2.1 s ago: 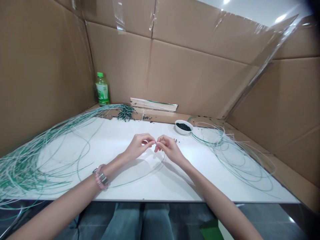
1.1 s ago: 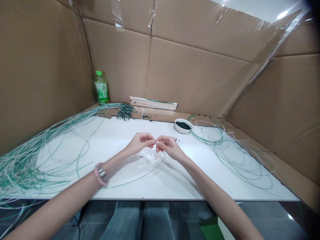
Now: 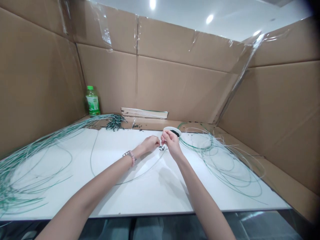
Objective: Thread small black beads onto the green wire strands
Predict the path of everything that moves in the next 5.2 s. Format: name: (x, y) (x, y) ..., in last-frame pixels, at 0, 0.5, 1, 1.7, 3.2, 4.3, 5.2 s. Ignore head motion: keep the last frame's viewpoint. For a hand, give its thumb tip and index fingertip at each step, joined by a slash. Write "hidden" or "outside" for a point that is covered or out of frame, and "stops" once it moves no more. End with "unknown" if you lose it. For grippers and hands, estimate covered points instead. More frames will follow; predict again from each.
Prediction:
green wire strand: (127, 181) (119, 163) (94, 151) (97, 146) (109, 131) (108, 133) (111, 139)
left hand: (160, 145)/(159, 147) (138, 87)/(140, 87) (125, 83)/(132, 85) (129, 94)/(128, 90) (134, 96)/(134, 93) (133, 95)/(136, 93) (135, 97)/(136, 101)
right hand: (162, 132)/(159, 133) (157, 91)/(155, 95) (136, 90)/(130, 89) (135, 97)/(129, 96) (138, 99)/(134, 98) (141, 100)/(134, 94) (140, 101)/(136, 98)

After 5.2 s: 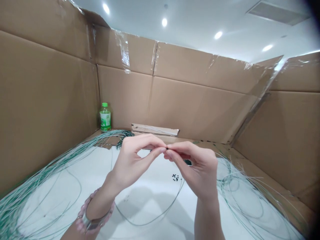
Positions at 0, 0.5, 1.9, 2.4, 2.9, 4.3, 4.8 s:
green wire strand: (145, 224) (140, 227) (155, 216) (176, 210) (165, 209) (162, 207) (160, 208)
right hand: (170, 153)/(168, 152) (170, 153)/(170, 153) (187, 151)/(188, 155) (194, 155)/(196, 161) (189, 147)/(188, 151) (183, 156)/(184, 158) (179, 156)/(181, 159)

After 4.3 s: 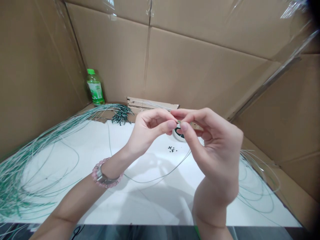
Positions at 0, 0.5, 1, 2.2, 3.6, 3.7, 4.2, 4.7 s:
left hand: (179, 123)/(175, 127) (175, 127)/(173, 127) (171, 123)/(167, 127) (170, 120)/(167, 120) (175, 128)/(172, 126) (176, 129)/(172, 126) (176, 122)/(176, 121) (175, 123)/(174, 122)
right hand: (181, 127)/(181, 129) (175, 126)/(178, 131) (169, 127)/(171, 131) (175, 125)/(175, 130) (178, 131)/(179, 134) (178, 130)/(179, 133) (177, 126)/(178, 127) (178, 129)/(179, 131)

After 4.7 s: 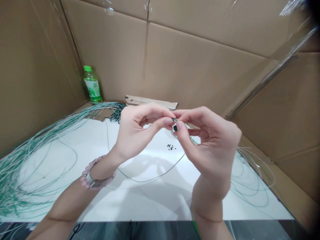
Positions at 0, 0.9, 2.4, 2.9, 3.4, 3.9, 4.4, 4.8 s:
green wire strand: (146, 180) (147, 182) (151, 183) (155, 183) (152, 182) (143, 184) stops
small black bead: (174, 120) (187, 146) (187, 156) (188, 157) (186, 155) (180, 157) (180, 158) (182, 160)
right hand: (177, 126)/(179, 129) (178, 122)/(175, 123) (186, 122)/(184, 128) (186, 123)/(183, 128) (186, 121)/(186, 127) (180, 125)/(181, 129) stops

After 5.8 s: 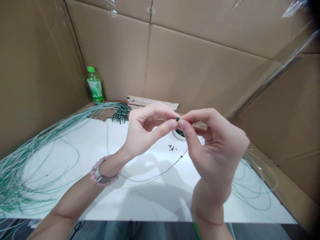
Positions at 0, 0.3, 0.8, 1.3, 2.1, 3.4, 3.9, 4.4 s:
green wire strand: (144, 180) (145, 181) (145, 180) (145, 183) (145, 182) (145, 185) (155, 181) (154, 178)
small black bead: (181, 157) (182, 159) (181, 155) (182, 158) (183, 158) (182, 161) (190, 160) (190, 158)
small black bead: (178, 119) (188, 151) (184, 150) (184, 155) (183, 157) (183, 158) (191, 158) (191, 157)
small black bead: hidden (178, 117) (173, 114) (174, 117) (177, 120) (185, 157) (192, 157) (192, 156)
left hand: (179, 122)/(180, 121) (177, 120)/(179, 119) (175, 115)/(176, 114) (176, 118)/(176, 117) (178, 121)/(180, 121) (177, 124)/(177, 123) unknown
right hand: (184, 124)/(182, 127) (186, 122)/(182, 125) (186, 120)/(184, 123) (182, 123)/(180, 127) (184, 123)/(180, 126) (183, 124)/(182, 129) (188, 124)/(186, 130) (194, 120)/(193, 125)

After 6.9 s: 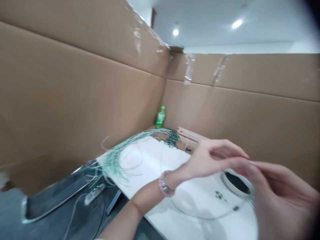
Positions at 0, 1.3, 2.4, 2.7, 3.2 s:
green wire strand: (200, 217) (217, 220) (214, 209) (213, 208) (211, 208)
small black bead: hidden (225, 152) (238, 160) stops
left hand: (252, 164)/(247, 162) (226, 153)/(224, 150) (236, 159)/(235, 161) stops

